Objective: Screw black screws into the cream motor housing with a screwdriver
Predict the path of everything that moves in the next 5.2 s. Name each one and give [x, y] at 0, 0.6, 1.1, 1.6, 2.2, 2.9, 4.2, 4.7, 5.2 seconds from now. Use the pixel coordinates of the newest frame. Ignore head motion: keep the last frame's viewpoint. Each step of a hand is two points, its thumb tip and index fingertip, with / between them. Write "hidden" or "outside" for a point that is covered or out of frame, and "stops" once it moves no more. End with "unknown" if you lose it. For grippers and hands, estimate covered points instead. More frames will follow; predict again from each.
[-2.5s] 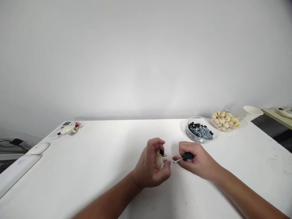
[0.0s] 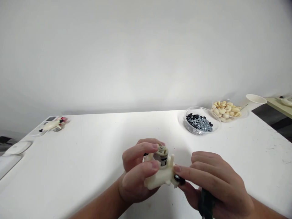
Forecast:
cream motor housing: [160, 171] [161, 160] [164, 149] [165, 152] [159, 144] [155, 147] [157, 144] stops
green-handled screwdriver: [206, 204] [201, 191] [192, 156] [189, 145] [180, 141] [179, 140] [178, 137] [177, 138] [176, 141]
left hand: [167, 170]/[154, 165] [171, 164]/[156, 148] [174, 159]/[165, 139] [179, 167]/[169, 144] [169, 154]/[164, 138] [153, 133]/[165, 139] [153, 129]/[166, 138] [167, 144]/[165, 140] [164, 150]/[162, 140]
right hand: [179, 174]/[174, 169] [183, 167]/[173, 160] [176, 156]/[173, 151] [175, 151]/[174, 153] [176, 147]/[177, 146] [181, 143]/[177, 137] [183, 139]/[175, 134] [181, 141]/[174, 135] [178, 143]/[173, 137]

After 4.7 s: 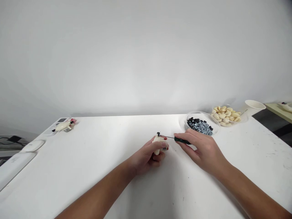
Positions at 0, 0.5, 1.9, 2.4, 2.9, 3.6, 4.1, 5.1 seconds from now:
cream motor housing: [159, 144] [158, 143] [158, 144] [164, 152] [165, 153] [165, 154] [165, 153] [158, 144]
green-handled screwdriver: [177, 139] [177, 142] [175, 146] [186, 152] [186, 152] [186, 156] [186, 151] [179, 141]
left hand: [168, 145]/[167, 141] [166, 150]/[164, 142] [167, 154]/[163, 138] [171, 166]/[170, 147] [172, 168]/[172, 150] [171, 170]/[171, 151] [172, 169]/[172, 150] [166, 154]/[165, 141]
right hand: [182, 142]/[175, 136] [179, 144]/[174, 138] [173, 148]/[176, 153] [172, 153]/[168, 150] [172, 154]/[170, 149] [174, 155]/[172, 153] [172, 149]/[172, 153] [178, 144]/[177, 144]

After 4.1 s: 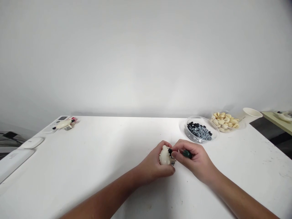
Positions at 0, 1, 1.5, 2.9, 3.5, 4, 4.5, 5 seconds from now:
cream motor housing: [166, 156] [159, 146] [159, 145] [161, 149] stops
green-handled screwdriver: [186, 154] [180, 144] [178, 145] [180, 152] [172, 148] [180, 149] stops
left hand: [172, 171]/[172, 153] [167, 157]/[165, 143] [166, 155]/[165, 143] [166, 160]/[167, 153] [164, 158]/[164, 144] [167, 159]/[167, 152] [166, 155]/[166, 153] [166, 156]/[166, 153]
right hand: [172, 152]/[173, 155] [178, 147]/[177, 147] [177, 149]/[174, 144] [177, 152]/[175, 151] [173, 146]/[177, 153] [177, 150]/[174, 145] stops

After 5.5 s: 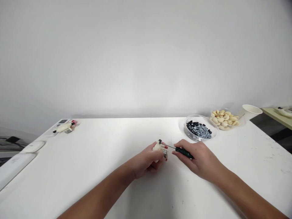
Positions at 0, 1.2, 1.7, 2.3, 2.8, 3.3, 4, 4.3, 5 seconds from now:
green-handled screwdriver: [179, 150] [177, 146] [178, 147] [177, 148] [178, 148] [178, 150] [178, 149] [187, 147] [184, 165]
left hand: [164, 160]/[166, 152] [164, 156]/[166, 148] [165, 156]/[167, 149] [166, 158]/[166, 155] [166, 158]/[164, 153] [164, 161]/[165, 154] [162, 160]/[164, 147] [167, 154]/[162, 138] [171, 163]/[159, 150]
right hand: [175, 152]/[176, 153] [176, 150]/[175, 149] [176, 150]/[176, 150] [177, 149]/[177, 151] [176, 148]/[175, 148] [175, 151]/[180, 155] [172, 150]/[182, 155] [176, 143]/[183, 153] [173, 160]/[171, 145]

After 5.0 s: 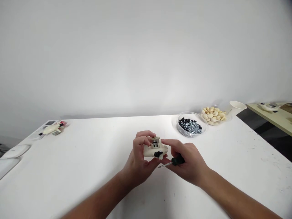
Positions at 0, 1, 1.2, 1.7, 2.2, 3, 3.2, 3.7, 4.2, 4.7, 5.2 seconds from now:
cream motor housing: [156, 149] [163, 147] [163, 146] [164, 144] [161, 144] [160, 141] [161, 140] [161, 139] [158, 141] [161, 145] [157, 140]
green-handled screwdriver: [175, 161] [176, 161] [176, 159] [177, 156] [174, 156] [174, 146] [176, 146] [177, 146] [175, 146] [168, 151] [164, 146]
left hand: [163, 159]/[150, 148] [160, 157]/[159, 150] [158, 156]/[159, 151] [156, 155]/[161, 145] [153, 149]/[159, 145] [155, 146]/[159, 143] [155, 147]/[161, 144] [156, 148]/[162, 145] [157, 145]/[160, 141] [156, 139]/[158, 141] [153, 134]/[152, 137]
right hand: [164, 157]/[162, 143] [167, 151]/[168, 145] [167, 151]/[167, 144] [168, 150]/[169, 141] [167, 150]/[166, 141] [167, 146]/[161, 135] [168, 145]/[161, 136] [169, 144]/[163, 136] [166, 143]/[160, 136] [152, 156]/[163, 142] [152, 151]/[163, 138]

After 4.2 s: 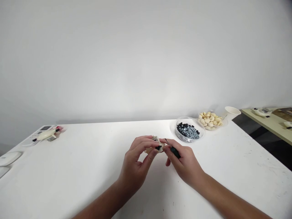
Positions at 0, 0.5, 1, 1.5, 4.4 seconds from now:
cream motor housing: [156, 146] [160, 150] [156, 145] [253, 128] outside
green-handled screwdriver: [174, 151] [166, 156] [163, 152] [247, 133] outside
left hand: [155, 150]/[159, 146] [155, 145]/[156, 146] [152, 139]/[151, 143] [152, 141]/[154, 146] unknown
right hand: [165, 148]/[159, 142] [151, 162]/[162, 147] [151, 156]/[161, 143] [247, 134]/[251, 126] outside

